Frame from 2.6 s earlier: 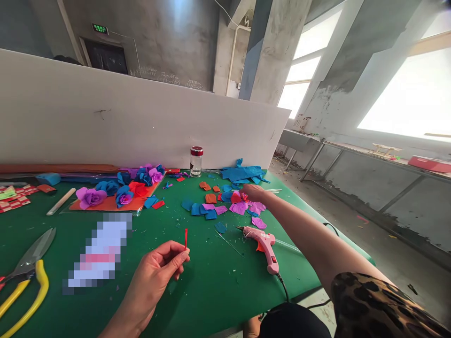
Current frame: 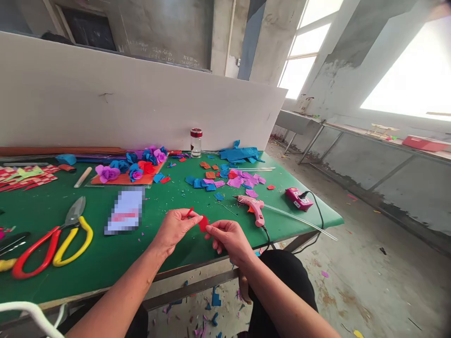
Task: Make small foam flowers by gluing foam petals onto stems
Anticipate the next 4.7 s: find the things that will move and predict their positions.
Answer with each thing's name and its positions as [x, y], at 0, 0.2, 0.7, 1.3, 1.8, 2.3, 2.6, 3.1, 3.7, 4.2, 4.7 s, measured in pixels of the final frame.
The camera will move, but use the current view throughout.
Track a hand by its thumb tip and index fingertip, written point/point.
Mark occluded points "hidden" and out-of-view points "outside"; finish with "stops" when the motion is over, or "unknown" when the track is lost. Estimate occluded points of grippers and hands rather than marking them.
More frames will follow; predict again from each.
thin stem with red tip: [190, 212] [192, 213] [193, 216] [195, 219] [196, 224] stops
red foam petal: [204, 223] [200, 224] [202, 228] [199, 234] [196, 238] stops
pink hot glue gun: [253, 207] [253, 207] [253, 204] [253, 202] [231, 223] [221, 235] stops
left hand: [205, 216]/[200, 223] [204, 218]/[199, 225] [206, 221]/[201, 228] [203, 227]/[195, 233] [194, 230]/[184, 237] [192, 231]/[186, 239] stops
right hand: [208, 226]/[209, 232] [246, 213]/[248, 219] [258, 214]/[261, 217] [261, 208]/[252, 215] [237, 232]/[231, 226] [229, 247]/[224, 241] [227, 247]/[222, 235] stops

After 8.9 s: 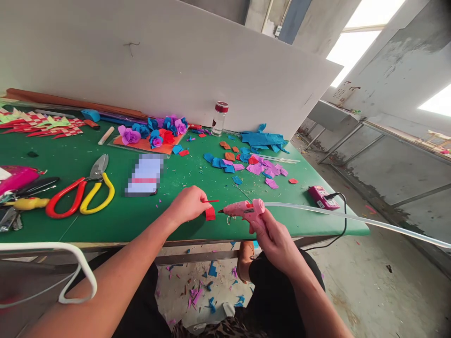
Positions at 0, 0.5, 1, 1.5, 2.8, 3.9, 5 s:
thin stem with red tip: [212, 201] [203, 186] [203, 186] [197, 182] [194, 168] [214, 194] [215, 194]
red foam petal: [210, 213] [216, 205] [216, 205] [214, 202] [214, 193] [220, 185] [222, 186]
pink hot glue gun: [247, 211] [262, 198] [257, 197] [268, 203] stops
left hand: [210, 206]/[204, 213] [219, 197]/[210, 201] [220, 197]/[209, 201] [217, 194]/[206, 200] [196, 181]/[193, 180] [219, 199]/[213, 201] [219, 198]/[215, 202]
right hand: [254, 221]/[248, 213] [267, 201]/[262, 207] [262, 200]/[261, 204] [232, 194]/[223, 202] [216, 190]/[214, 197] [225, 183]/[221, 189] [226, 183]/[222, 188]

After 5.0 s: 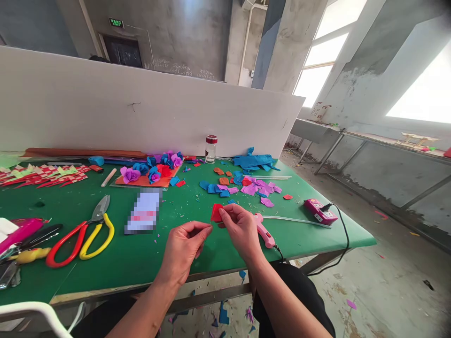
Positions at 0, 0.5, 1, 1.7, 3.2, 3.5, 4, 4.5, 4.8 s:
right hand: [220, 210]/[218, 215] [220, 210]/[219, 215] [220, 210]/[219, 217] [224, 207]/[213, 216] [222, 210]/[217, 215] [223, 210]/[217, 217] [223, 212]/[214, 216] [216, 217]/[212, 213] [210, 222]/[209, 220]

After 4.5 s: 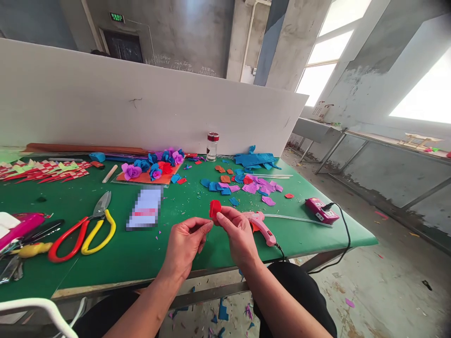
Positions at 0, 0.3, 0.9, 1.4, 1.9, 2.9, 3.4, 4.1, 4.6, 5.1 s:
thin stem with red tip: [213, 220] [211, 219] [207, 230] [208, 230] [207, 226] [216, 225] [213, 224] [210, 226] [202, 223] [203, 222]
red foam petal: [215, 209] [213, 208] [208, 216] [208, 216] [206, 215] [214, 210] [211, 212] [206, 217] [198, 213] [201, 214]
left hand: [217, 222]/[213, 225] [215, 221]/[214, 224] [206, 220]/[208, 220] [206, 221]/[205, 226] [206, 219]/[204, 222] [206, 219]/[205, 219] [207, 219]/[205, 221] [208, 223]/[208, 225] [201, 219]/[200, 220] [204, 221]/[202, 222]
right hand: [218, 214]/[214, 210] [212, 219]/[211, 217] [207, 226]/[204, 232] [206, 227]/[205, 235] [205, 225]/[207, 226] [216, 218]/[217, 222] [214, 220]/[214, 225] [210, 223]/[213, 231] [204, 230]/[202, 239] [218, 216]/[210, 226]

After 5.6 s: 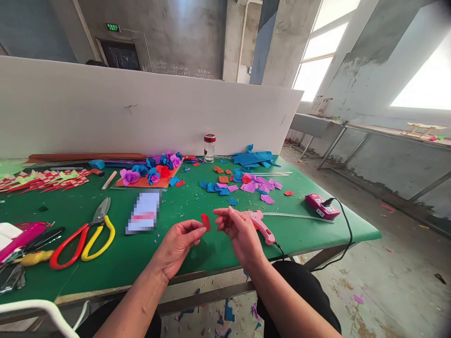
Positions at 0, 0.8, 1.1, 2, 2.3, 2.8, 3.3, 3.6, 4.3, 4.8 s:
thin stem with red tip: [206, 226] [200, 232] [201, 232] [203, 231] [201, 232] [200, 230] [197, 229] stops
red foam petal: [206, 222] [201, 219] [201, 218] [203, 219] [202, 219] [200, 219] [195, 219] [194, 220] [196, 217] [193, 219]
left hand: [206, 229]/[204, 230] [201, 225]/[201, 227] [201, 225]/[200, 227] [199, 222]/[202, 224] [202, 227]/[205, 230] [203, 226]/[201, 232] [202, 227]/[198, 233] [202, 227]/[199, 232] [202, 226]/[203, 230] [203, 227]/[192, 236]
right hand: [225, 211]/[213, 217] [196, 243]/[201, 246] [198, 243]/[202, 246] [199, 244]/[202, 247] [197, 246]/[201, 250] [197, 246]/[201, 249] [198, 246]/[201, 249] [195, 247]/[199, 252] [200, 246]/[202, 251] [195, 250]/[199, 251]

